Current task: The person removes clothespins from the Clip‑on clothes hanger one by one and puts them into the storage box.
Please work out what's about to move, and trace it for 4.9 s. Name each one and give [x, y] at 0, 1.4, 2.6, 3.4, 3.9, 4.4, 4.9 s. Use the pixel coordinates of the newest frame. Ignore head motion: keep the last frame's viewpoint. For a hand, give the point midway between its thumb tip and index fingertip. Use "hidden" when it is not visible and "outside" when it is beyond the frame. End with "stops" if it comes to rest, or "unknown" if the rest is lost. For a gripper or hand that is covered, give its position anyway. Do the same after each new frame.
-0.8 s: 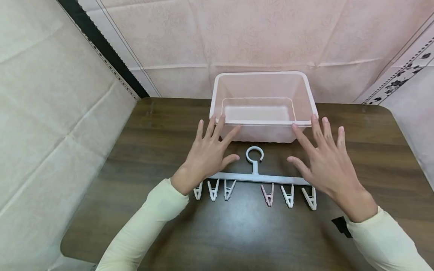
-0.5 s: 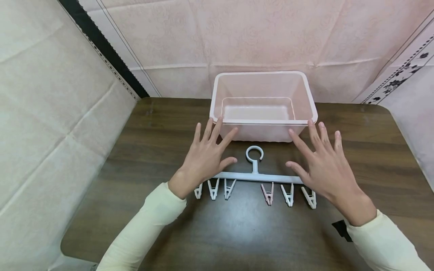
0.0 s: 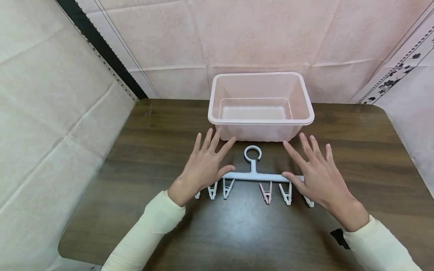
light blue clip hanger: [254, 176] [254, 176] [253, 176] [254, 171] [255, 168] [256, 166] [258, 161]
white clothespin: [310, 202] [310, 202] [310, 202] [313, 202] [315, 199] [319, 197] [321, 193]
white clothespin: [286, 195] [286, 195] [286, 195] [293, 195] [294, 192] [297, 189] [299, 185]
pink clothespin: [267, 194] [267, 194] [267, 194] [268, 191] [270, 188] [272, 186] [274, 181]
left hand: [233, 153] [230, 173] [225, 176] [225, 170] [227, 166] [229, 164] [231, 160]
right hand: [282, 158] [279, 174] [283, 179] [284, 175] [286, 172] [288, 169] [289, 164]

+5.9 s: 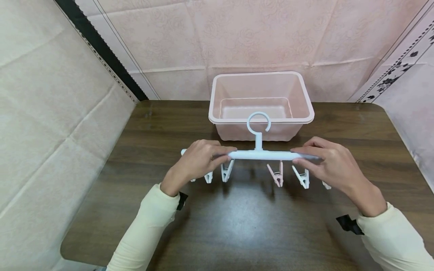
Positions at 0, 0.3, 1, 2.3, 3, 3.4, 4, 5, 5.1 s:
light blue clip hanger: [258, 154] [258, 154] [254, 148] [251, 142] [249, 142] [249, 141] [251, 142] [251, 140] [249, 138]
white clothespin: [326, 185] [326, 184] [325, 171] [324, 156] [337, 153] [338, 153] [344, 150] [349, 152] [348, 153]
white clothespin: [302, 178] [302, 177] [301, 168] [299, 160] [297, 159] [297, 159] [307, 158] [298, 157] [299, 153]
pink clothespin: [277, 176] [276, 175] [274, 167] [273, 162] [272, 160] [272, 160] [278, 162] [272, 160] [272, 158]
left hand: [232, 154] [231, 154] [226, 149] [224, 146] stops
right hand: [292, 156] [293, 155] [304, 144] [319, 154] [331, 149] [333, 149] [338, 145] [348, 151] [348, 151]

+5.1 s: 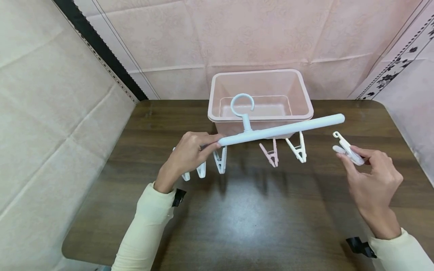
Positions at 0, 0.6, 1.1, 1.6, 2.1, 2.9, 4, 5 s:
light blue clip hanger: [249, 135] [250, 138] [250, 140] [246, 141] [245, 141] stops
white clothespin: [348, 150] [344, 152] [345, 145] [331, 120] [308, 103] [292, 103] hidden hidden
white clothespin: [298, 150] [297, 155] [295, 156] [289, 156] [287, 157] [282, 158] [284, 158] [288, 159]
pink clothespin: [271, 155] [271, 158] [270, 159] [266, 159] [265, 159] [261, 161] [261, 161] [264, 161]
right hand: [348, 147] [343, 149] [342, 142] [326, 118] [304, 104] [286, 105] [288, 97] [306, 112]

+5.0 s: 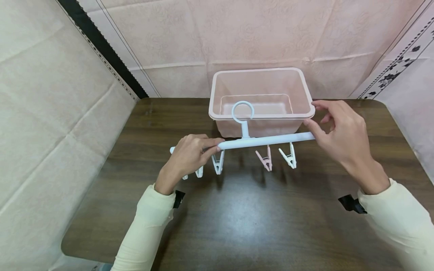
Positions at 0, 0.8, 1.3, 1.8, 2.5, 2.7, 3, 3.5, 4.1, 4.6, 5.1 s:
white clothespin: [290, 157] [290, 155] [290, 155] [292, 152] [292, 151] [295, 151] [298, 151] [300, 151] [303, 150] stops
right hand: [308, 111] [304, 138] [296, 150] [295, 151] [293, 150] [295, 149] [297, 148] [298, 149] [301, 147] [304, 147] [305, 150]

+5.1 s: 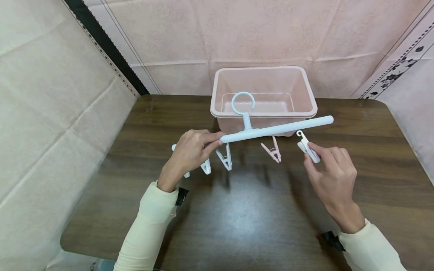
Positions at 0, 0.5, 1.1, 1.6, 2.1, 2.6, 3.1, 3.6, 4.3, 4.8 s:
white clothespin: [308, 148] [310, 142] [304, 117] [300, 101] [294, 99] [295, 102] hidden hidden hidden hidden
right hand: [309, 149] [312, 142] [307, 118] [300, 100] [294, 98] [293, 100] [294, 95] [294, 98] [294, 121] [289, 136]

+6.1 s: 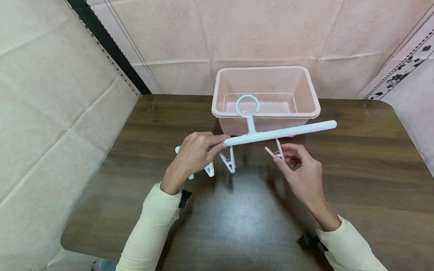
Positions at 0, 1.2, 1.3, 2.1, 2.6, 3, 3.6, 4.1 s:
pink clothespin: [277, 152] [288, 151] [288, 150] [290, 150] [292, 153] [290, 154] [294, 143] [295, 129]
right hand: [278, 152] [287, 151] [287, 150] [289, 152] [291, 155] [289, 157] [294, 145] [297, 128]

